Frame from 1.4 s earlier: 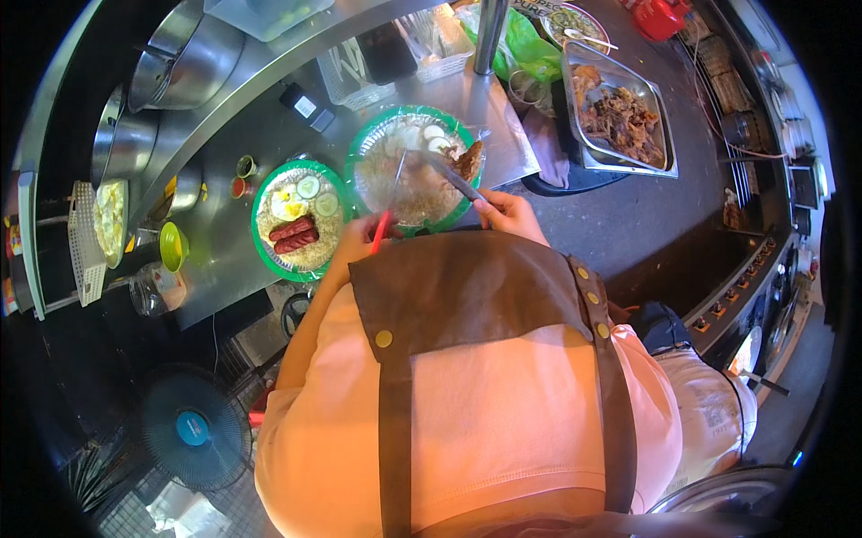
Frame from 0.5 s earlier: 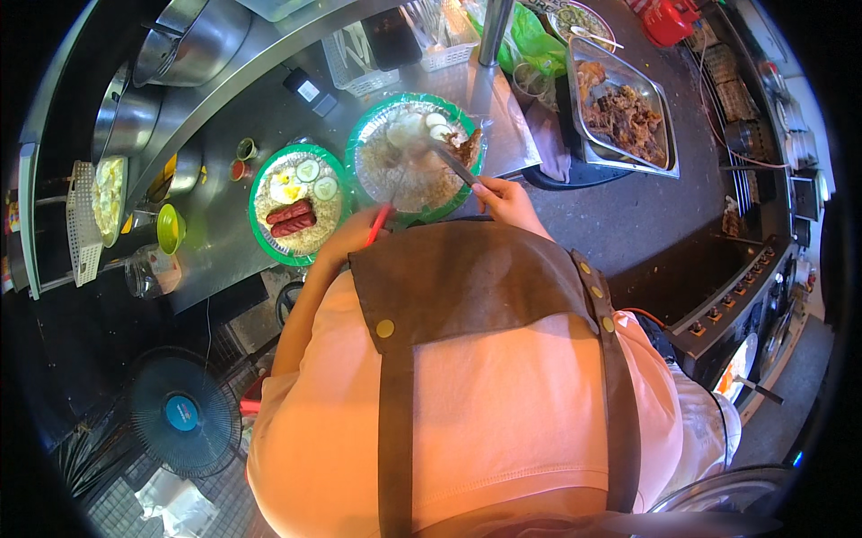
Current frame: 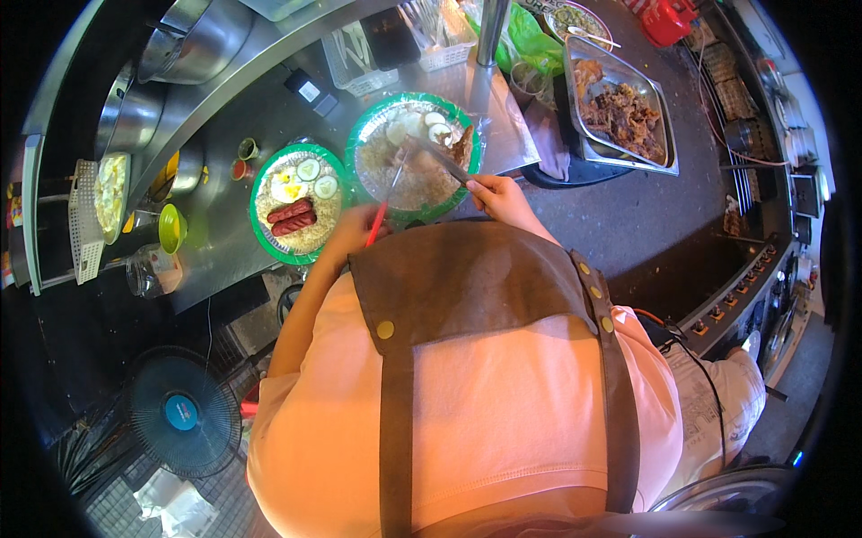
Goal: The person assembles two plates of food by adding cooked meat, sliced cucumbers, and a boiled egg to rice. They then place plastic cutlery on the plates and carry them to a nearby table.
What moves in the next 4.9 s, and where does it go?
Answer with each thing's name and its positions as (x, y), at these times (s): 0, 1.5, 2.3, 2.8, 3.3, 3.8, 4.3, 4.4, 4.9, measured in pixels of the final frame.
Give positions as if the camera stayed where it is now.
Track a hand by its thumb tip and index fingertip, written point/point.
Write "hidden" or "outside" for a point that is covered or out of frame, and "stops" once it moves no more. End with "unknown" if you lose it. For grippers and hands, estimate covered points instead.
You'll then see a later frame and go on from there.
red-handled kitchen scissors: (387, 199) (389, 190) (394, 189) (402, 186) (407, 185) (406, 192) (408, 193) (410, 191) (404, 184)
metal tongs: (461, 175) (467, 172) (471, 176) (474, 166) (474, 175) (471, 186) (474, 168) stops
large piece of cooked meat: (451, 149) (451, 143) (443, 153) (454, 136) (453, 149) (438, 164) (458, 140) stops
left hand: (382, 234)/(383, 211) (387, 221)/(389, 200) (396, 226)/(397, 215) (399, 222)/(403, 207) (405, 218)/(406, 195) (408, 219)/(403, 216) (404, 230)/(403, 204) (407, 226)/(406, 202) (408, 215)/(401, 211)
right hand: (469, 187)/(467, 193) (479, 185)/(474, 193) (479, 185)/(480, 185) (480, 178)/(479, 170) (488, 189)/(487, 180) (477, 195)/(479, 191) (486, 180)/(483, 174) (485, 180)/(480, 174) (487, 187)/(483, 176)

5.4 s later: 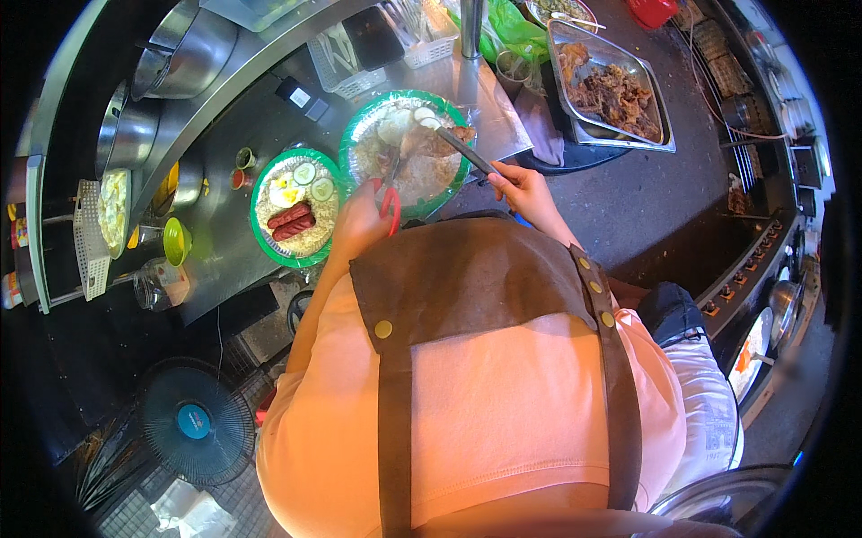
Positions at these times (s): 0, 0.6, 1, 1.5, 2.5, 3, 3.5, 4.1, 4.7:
red-handled kitchen scissors: (392, 184) (406, 188) (401, 189) (405, 185) (403, 185) (387, 194) (380, 167) (376, 158) (390, 149)
metal tongs: (481, 164) (486, 177) (482, 171) (482, 152) (467, 169) (498, 157) (493, 162) (485, 163) (488, 172)
large piece of cooked meat: (446, 140) (452, 162) (443, 158) (448, 133) (433, 157) (459, 145) (455, 148) stops
left hand: (388, 205)/(376, 190) (402, 214)/(397, 207) (399, 215)/(395, 214) (405, 218)/(400, 201) (401, 210)/(394, 209) (372, 219)/(367, 211) (369, 173)/(355, 171) (365, 175)/(350, 159) (375, 156)/(369, 141)
right hand: (491, 177)/(489, 168) (496, 189)/(492, 187) (490, 179)/(490, 177) (492, 163)/(493, 157) (477, 178)/(476, 176) (502, 168)/(502, 164) (499, 173)/(500, 168) (491, 173)/(491, 169) (492, 180)/(492, 178)

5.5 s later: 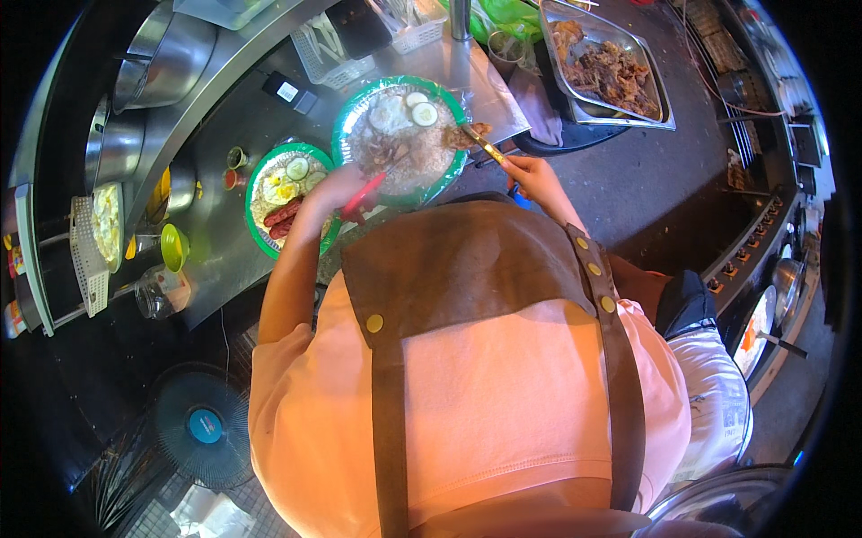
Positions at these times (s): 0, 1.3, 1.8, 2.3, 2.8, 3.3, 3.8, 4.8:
red-handled kitchen scissors: (381, 176) (394, 176) (401, 189) (408, 176) (406, 175) (404, 179) (398, 189) (399, 182)
metal tongs: (496, 156) (478, 161) (489, 172) (499, 157) (497, 150) (494, 155) (505, 153) (477, 163)
large piece of cooked meat: (462, 136) (431, 138) (436, 158) (441, 149) (444, 149) (440, 160) (447, 152) (424, 153)
left hand: (374, 201)/(373, 197) (394, 213)/(397, 196) (399, 216)/(394, 213) (406, 204)/(399, 203) (407, 206)/(403, 201) (402, 208)/(393, 206) (390, 215)/(379, 214) (402, 213)/(403, 195)
right hand: (504, 164)/(499, 167) (490, 174)/(480, 166) (501, 184)/(497, 176) (511, 169)/(506, 158) (513, 161)/(507, 148) (510, 165)/(504, 151) (518, 164)/(509, 151) (492, 171)/(479, 164)

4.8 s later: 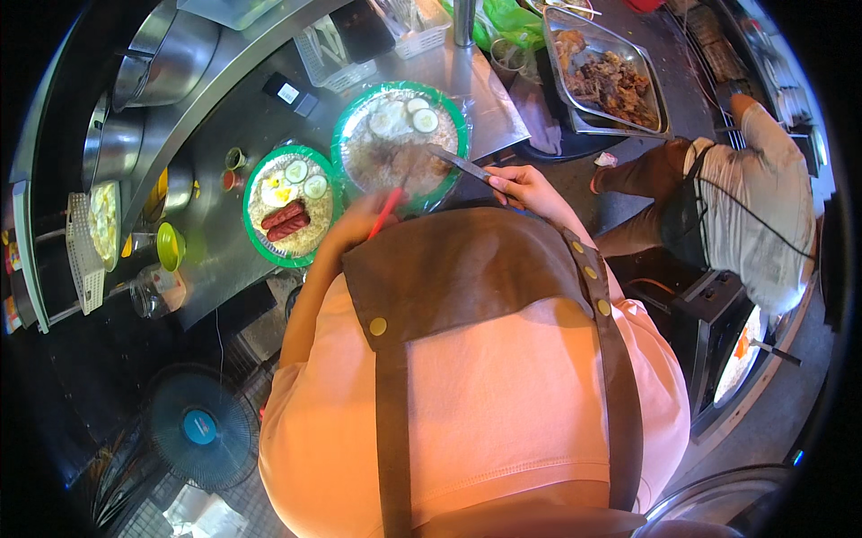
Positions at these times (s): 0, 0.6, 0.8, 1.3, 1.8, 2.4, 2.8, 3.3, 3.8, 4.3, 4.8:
red-handled kitchen scissors: (400, 188) (409, 193) (412, 184) (411, 198) (420, 198) (413, 186) (438, 166) (475, 153) (460, 145) (479, 162) (437, 192)
metal tongs: (478, 172) (489, 163) (480, 166) (479, 185) (489, 181) (593, 103) (664, 116) (662, 114) (688, 103) (560, 124) (512, 172)
large piece of cooked meat: (426, 160) (438, 146) (436, 145) (429, 170) (440, 169) hidden hidden hidden hidden hidden hidden
light brown piece of cooked meat: hidden hidden hidden hidden hidden hidden hidden hidden (667, 69) (494, 103) (446, 159)
left hand: (402, 220)/(404, 201) (411, 228)/(411, 206) (413, 220)/(415, 199) (408, 232)/(407, 218) (423, 229)/(419, 222) (421, 202)/(404, 209) (442, 194)/(428, 192) (481, 174)/(463, 173) (472, 174)/(458, 164) (498, 204)/(474, 154) (463, 221)/(454, 195)
right hand: (493, 180)/(480, 173) (503, 174)/(491, 166) (494, 178)/(482, 170) (489, 193)/(481, 187) (495, 192)/(495, 188) (596, 128)/(606, 112) (663, 126)/(668, 133) (661, 122)/(666, 127) (690, 114)/(690, 109) (584, 139)/(567, 127) (532, 178)/(515, 172)

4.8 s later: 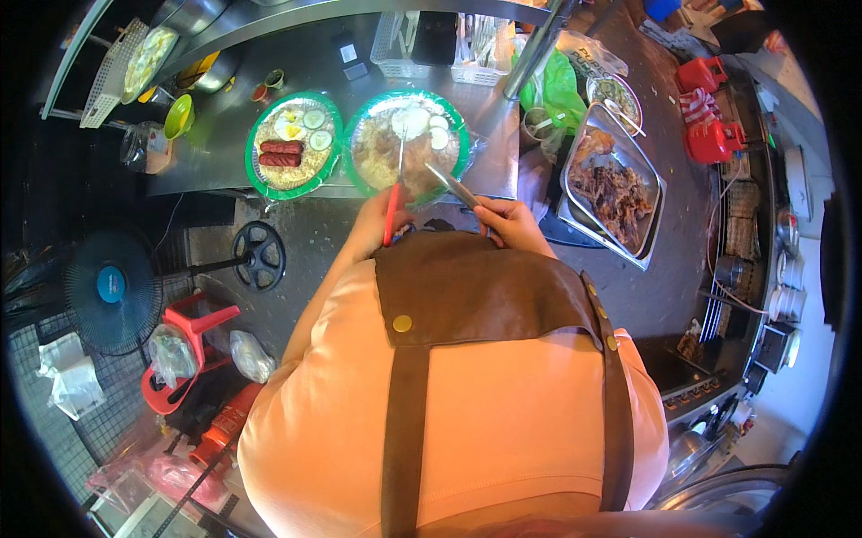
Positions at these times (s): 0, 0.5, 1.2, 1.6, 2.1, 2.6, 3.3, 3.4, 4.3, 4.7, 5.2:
red-handled kitchen scissors: (397, 182) (402, 167) (389, 183) (399, 187) (388, 194) (375, 194) (379, 184) (384, 184) (367, 177) (368, 177) (397, 183)
metal tongs: (466, 196) (468, 177) (520, 177) (513, 176) (482, 172) (480, 158) (481, 153) (478, 157) (435, 157) (452, 152) (462, 164)
light brown piece of cooked meat: (419, 157) (428, 127) (458, 168) (449, 177) (426, 182) (420, 162) (410, 139) (411, 139) (386, 154) (402, 144) (413, 144)
left hand: (404, 215)/(410, 193) (409, 201)/(418, 182) (363, 207)/(388, 168) (368, 206)/(394, 171) (364, 216)/(380, 190) (357, 216)/(372, 180) (377, 212)/(383, 199) (384, 212)/(388, 198) (369, 206)/(374, 200) (372, 209)/(379, 198) (395, 210)/(395, 204)
right hand: (479, 208)/(469, 199) (485, 197)/(471, 187) (544, 189)/(535, 171) (540, 186)/(529, 168) (505, 177)/(495, 163) (504, 167)/(494, 151) (496, 170)/(490, 149) (492, 173)/(486, 151) (446, 168)/(440, 160) (460, 166)/(457, 156) (471, 178)/(467, 167)

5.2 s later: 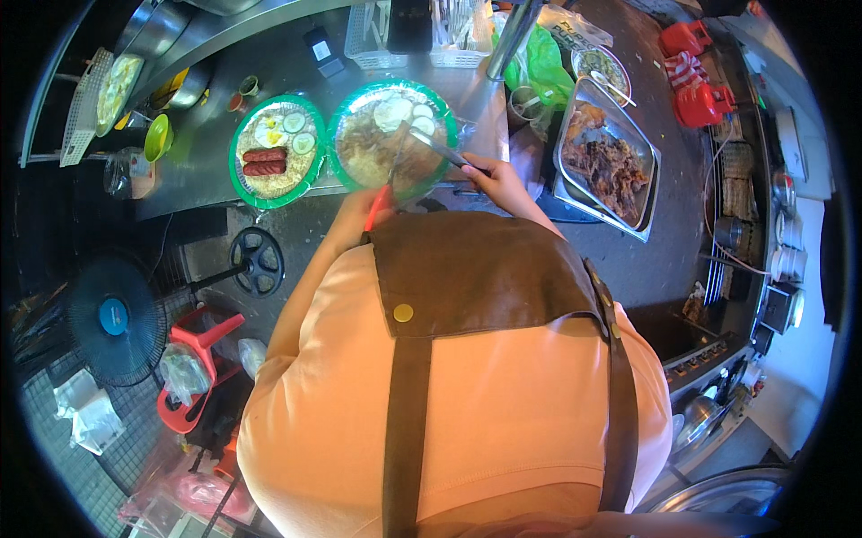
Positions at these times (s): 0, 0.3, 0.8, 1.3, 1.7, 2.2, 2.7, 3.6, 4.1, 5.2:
red-handled kitchen scissors: (389, 183) (382, 176) (365, 179) (378, 151) (411, 142) (419, 147) (414, 155) (400, 185) (396, 183) (401, 196)
metal tongs: (454, 157) (438, 160) (460, 146) (695, 183) (645, 213) (623, 193) (649, 190) (455, 183) stops
small piece of cooked meat: hidden hidden hidden hidden hidden hidden (643, 150) (414, 159) (422, 153) (416, 142)
left hand: (390, 211)/(390, 204) (390, 201)/(391, 203) (364, 191)/(352, 191) (379, 169)/(373, 158) (406, 168)/(402, 150) (412, 178)/(413, 156) (414, 182)/(414, 158) (408, 208)/(407, 201) (404, 209)/(404, 207) (407, 223)/(407, 205)
right hand: (464, 171)/(459, 159) (447, 171)/(446, 160) (465, 165)/(474, 140) (686, 183)/(695, 181) (639, 215)/(648, 208) (620, 192)/(619, 198) (651, 198)/(645, 194) (461, 190)/(453, 190) stops

